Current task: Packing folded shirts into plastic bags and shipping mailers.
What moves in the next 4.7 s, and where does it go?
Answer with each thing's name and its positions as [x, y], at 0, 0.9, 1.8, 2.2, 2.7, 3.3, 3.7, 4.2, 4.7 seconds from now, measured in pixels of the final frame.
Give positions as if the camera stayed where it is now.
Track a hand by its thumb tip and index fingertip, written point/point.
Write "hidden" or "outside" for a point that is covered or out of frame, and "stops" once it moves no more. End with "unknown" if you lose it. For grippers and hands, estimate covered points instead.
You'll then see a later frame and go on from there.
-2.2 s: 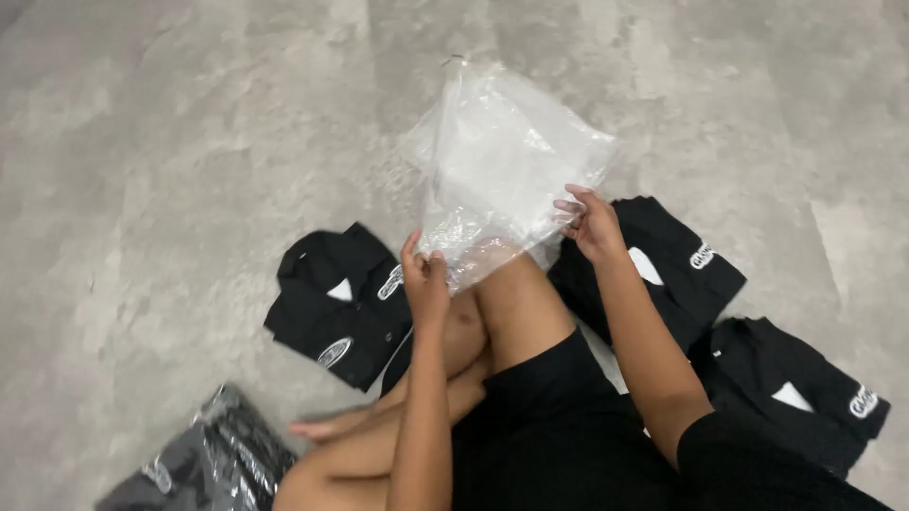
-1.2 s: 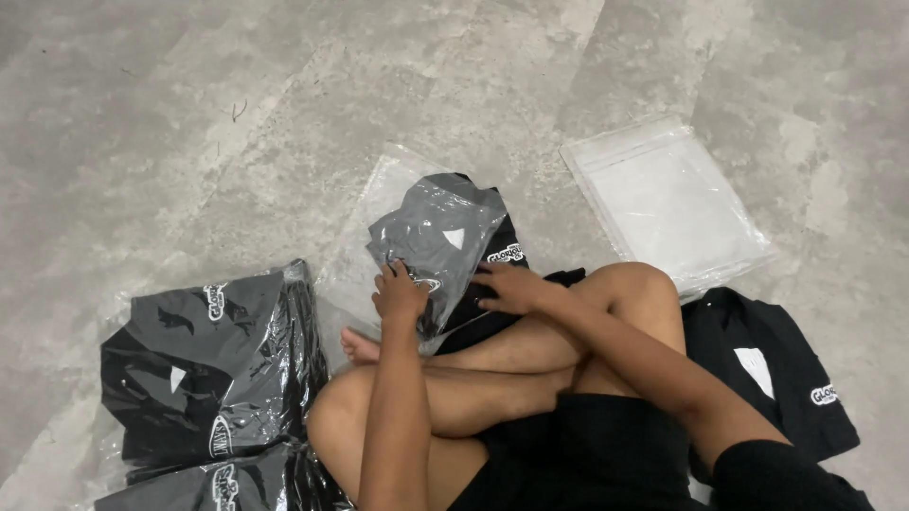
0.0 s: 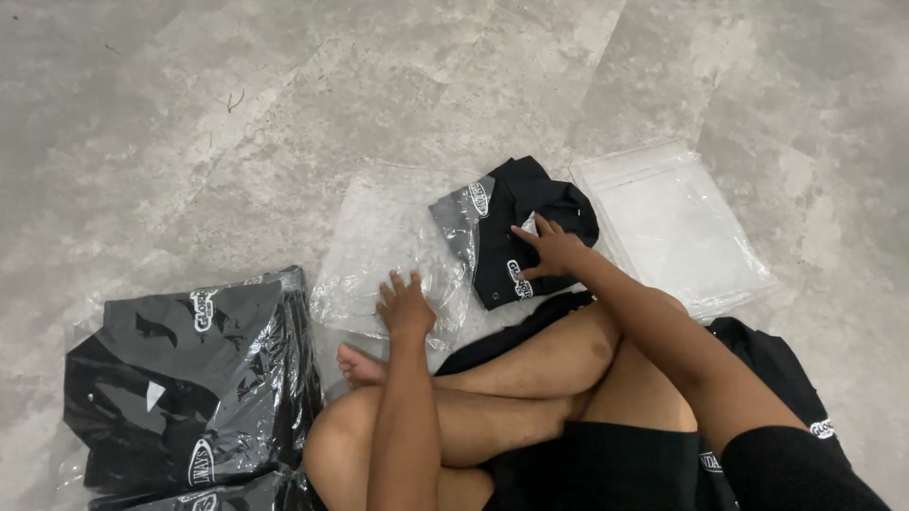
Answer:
clear plastic bag: [398, 258] [393, 227] [391, 231] [387, 227] [386, 225] [400, 214] [378, 211] [389, 212] [400, 213]
folded black shirt with white logos: [514, 234] [560, 238] [560, 239] stops
left hand: [426, 305]/[411, 275] [452, 310]/[424, 280] [431, 296]/[407, 271] [428, 284]/[393, 269] [419, 267]/[396, 269] [429, 263]/[394, 253] [425, 267]/[389, 251] [404, 269]/[379, 258] [395, 268]/[384, 257]
right hand: [518, 281]/[513, 228] [511, 255]/[515, 220] [495, 268]/[508, 227] [501, 287]/[509, 238] [507, 300]/[509, 248] [509, 300]/[511, 248] [509, 301]/[510, 248] [487, 321]/[469, 282] [484, 341]/[463, 306]

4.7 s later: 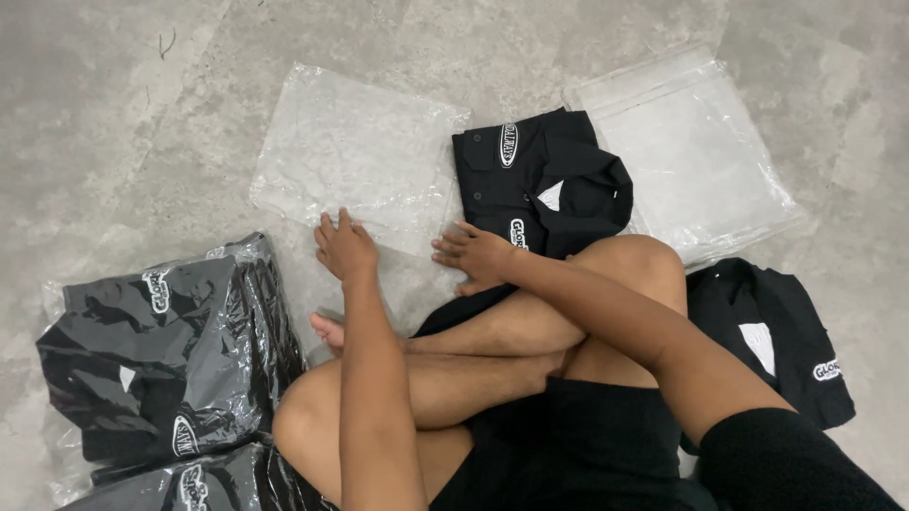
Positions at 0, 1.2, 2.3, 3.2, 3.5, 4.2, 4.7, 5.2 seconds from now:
clear plastic bag: [358, 160] [339, 159] [339, 159] [348, 166] [356, 175] [353, 181] [380, 187] [396, 201]
folded black shirt with white logos: [540, 185] [527, 188] [539, 200] [556, 209] [559, 205] [551, 197] [543, 195] [539, 196]
left hand: [354, 224]/[342, 212] [482, 241]/[458, 238] [468, 224]/[481, 242] [451, 266]/[439, 239] [452, 266]/[430, 241] [415, 244]/[415, 250] [455, 243]/[453, 243] [475, 247]/[473, 247]
right hand: [458, 293]/[435, 258] [481, 165]/[479, 142] [496, 249]/[492, 197] [507, 249]/[497, 210] [507, 243]/[495, 205] [504, 236]/[492, 196] [500, 234]/[488, 193] [492, 228]/[482, 195]

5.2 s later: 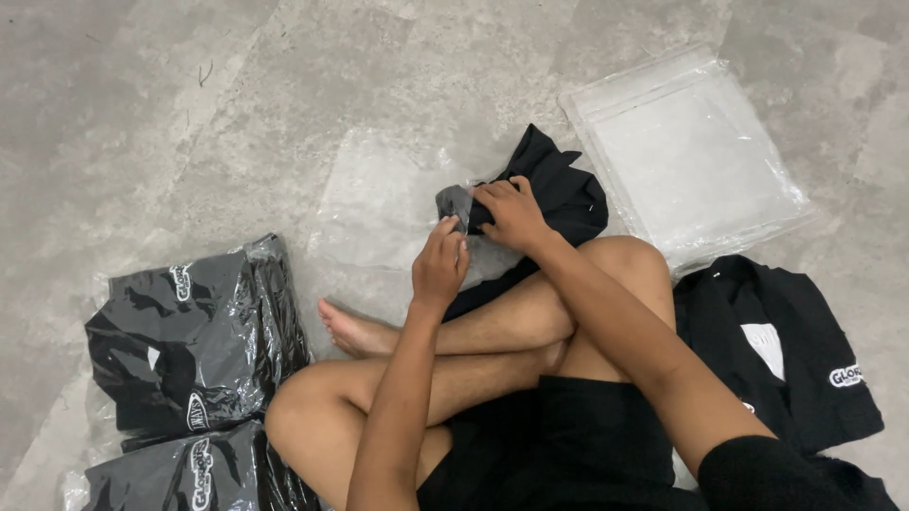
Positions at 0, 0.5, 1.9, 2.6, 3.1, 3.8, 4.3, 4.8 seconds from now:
clear plastic bag: [395, 202] [402, 211] [403, 177] [382, 156] [387, 157] [379, 154] [373, 158] [391, 167]
folded black shirt with white logos: [525, 194] [520, 198] [486, 199] [430, 222] [434, 222] [424, 229] [412, 234] [424, 227]
left hand: [461, 241]/[460, 241] [483, 248]/[479, 247] [430, 241]/[435, 247] [372, 239]/[371, 243] [372, 237]/[373, 238] [441, 231]/[427, 199] [434, 229]/[435, 222] [359, 248]/[333, 258]
right hand: [483, 226]/[473, 195] [470, 229]/[463, 198] [513, 191]/[550, 168] [488, 180]/[496, 166] [464, 189]/[474, 189] [460, 214]/[457, 191] [456, 248]/[444, 230] [470, 223]/[502, 205]

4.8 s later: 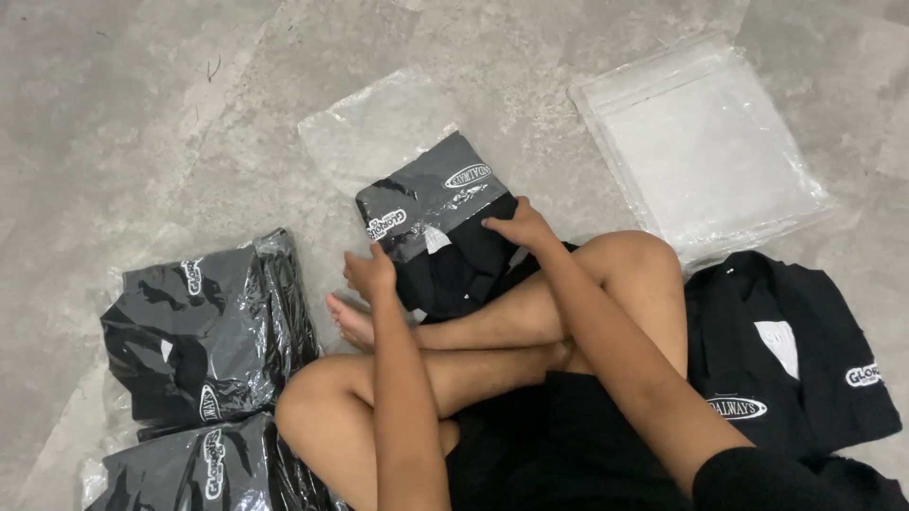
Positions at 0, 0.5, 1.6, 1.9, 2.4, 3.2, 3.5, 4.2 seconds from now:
folded black shirt with white logos: [436, 224] [444, 206] [453, 194] [453, 196] [453, 192] [453, 192] [441, 197] [433, 198]
left hand: [371, 245]/[346, 254] [393, 232]/[397, 236] [405, 244]/[411, 249] [418, 246]/[411, 251] [418, 246]/[420, 254] [436, 242]/[400, 209] [449, 232]/[437, 214] [497, 192]/[474, 172]
right hand: [483, 220]/[515, 202] [490, 191]/[507, 193] [450, 266]/[437, 238] [443, 276]/[433, 235] [455, 265]/[444, 224] [501, 202]/[545, 206] [467, 222]/[490, 209] [459, 233]/[459, 205]

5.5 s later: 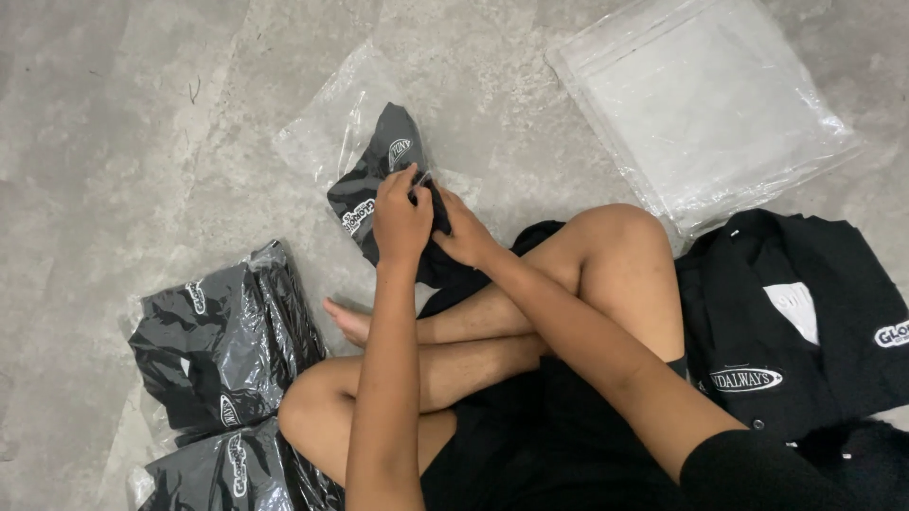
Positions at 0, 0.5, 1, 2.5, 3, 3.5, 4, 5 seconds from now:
clear plastic bag: [362, 149] [362, 156] [373, 157] [384, 159] [378, 162] [373, 163] [372, 165] [380, 154]
folded black shirt with white logos: [392, 194] [402, 198] [418, 194] [429, 176] [418, 182] [415, 177] [414, 182] [412, 169]
left hand: [416, 184]/[412, 167] [427, 192]/[425, 182] [372, 234]/[375, 241] [405, 233]/[414, 237] [394, 229]/[400, 232] [399, 227]/[408, 227] [405, 229]/[400, 241] [404, 230]/[409, 237]
right hand: [429, 227]/[424, 180] [446, 214]/[443, 168] [451, 179]/[449, 203] [461, 198]/[469, 200] [446, 216]/[458, 213] [438, 207]/[454, 199] [422, 207]/[487, 187] [416, 237]/[419, 220]

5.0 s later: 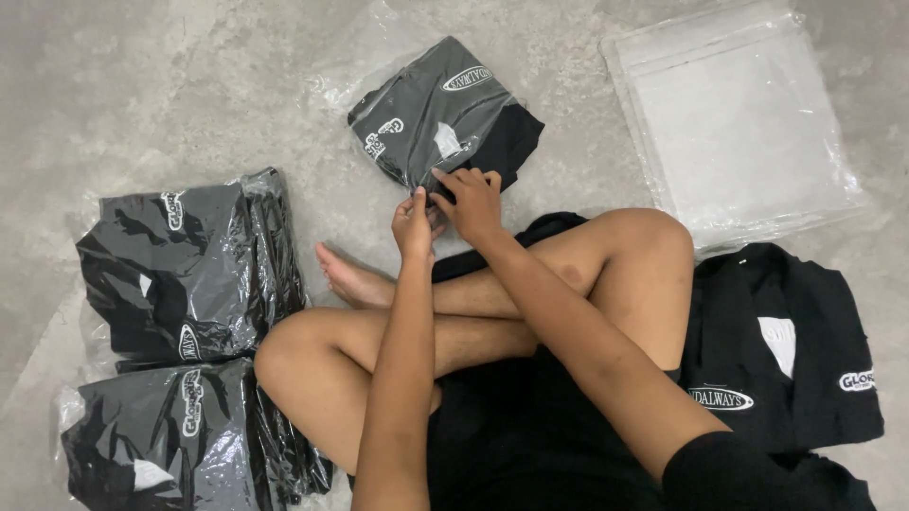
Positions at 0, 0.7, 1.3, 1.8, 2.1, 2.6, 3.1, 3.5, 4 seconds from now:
clear plastic bag: [415, 99] [415, 101] [398, 108] [397, 104] [390, 103] [408, 114] [427, 122] [449, 120] [447, 117]
folded black shirt with white logos: [445, 124] [445, 125] [431, 142] [421, 141] [415, 140] [426, 143] [436, 150] [451, 136] [448, 131]
left hand: [422, 187]/[422, 196] [423, 185]/[404, 193] [497, 141]/[473, 96] [484, 148]/[481, 129] [475, 138]/[470, 130] [499, 153]/[499, 133] [384, 179]/[387, 193] [403, 179]/[422, 183] [410, 181]/[414, 189]
right hand: [432, 197]/[439, 180] [495, 164]/[525, 175] [455, 189]/[481, 171] [454, 193]/[476, 174] [456, 196]/[477, 175] [460, 181]/[479, 159] [457, 184]/[470, 171] [469, 168]/[469, 165] [459, 176]/[465, 167]

